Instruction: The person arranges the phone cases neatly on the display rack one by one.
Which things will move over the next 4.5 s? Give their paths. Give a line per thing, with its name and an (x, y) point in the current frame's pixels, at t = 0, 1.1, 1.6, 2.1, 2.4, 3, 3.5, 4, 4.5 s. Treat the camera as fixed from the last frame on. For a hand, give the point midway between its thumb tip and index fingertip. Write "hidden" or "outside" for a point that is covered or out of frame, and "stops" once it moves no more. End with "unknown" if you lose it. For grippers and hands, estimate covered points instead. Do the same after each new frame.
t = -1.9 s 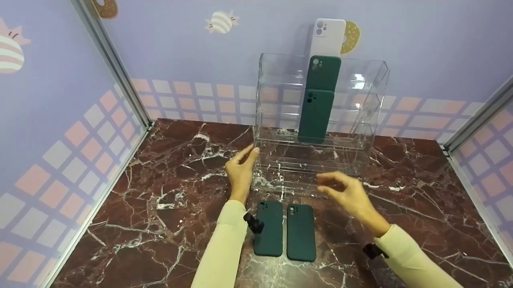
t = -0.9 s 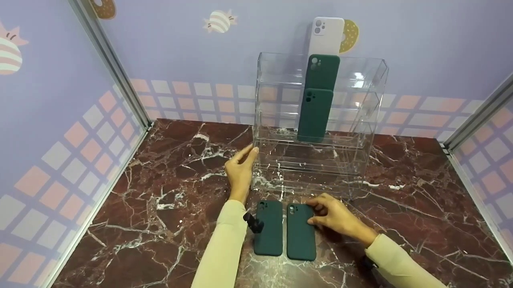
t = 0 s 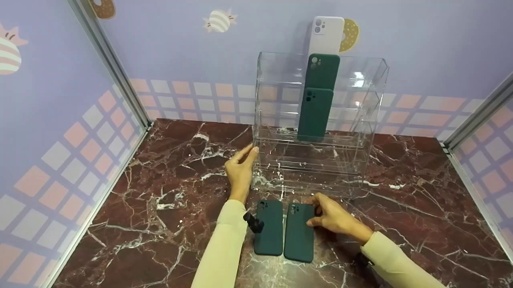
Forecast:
dark green phone case: (299, 232) (310, 196) (317, 161) (319, 141) (320, 134) (315, 140) (312, 142) stops
right hand: (306, 211) (321, 172) (332, 140) (334, 121) (334, 115) (327, 118) (325, 120) stops

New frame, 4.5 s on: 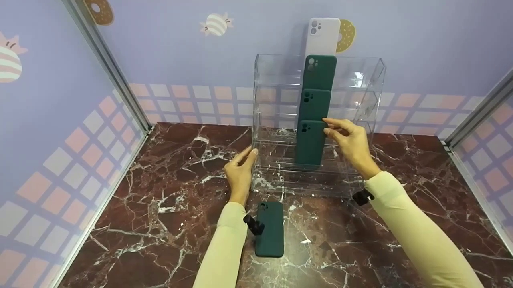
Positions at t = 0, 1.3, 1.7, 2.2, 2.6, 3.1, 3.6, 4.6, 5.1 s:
dark green phone case: (269, 229) (269, 229) (269, 229) (269, 229) (269, 229) (269, 229) (270, 229) (284, 223) (294, 207)
right hand: (322, 122) (304, 172) (296, 183) (285, 194) (278, 199) (273, 204) (272, 206) (286, 198) (300, 180)

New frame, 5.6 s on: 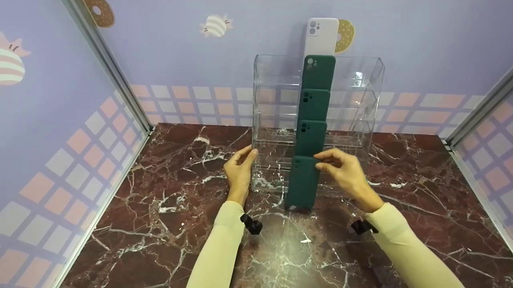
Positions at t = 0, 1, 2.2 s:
dark green phone case: (303, 183) (308, 160) (305, 170)
right hand: (313, 159) (320, 138) (314, 150)

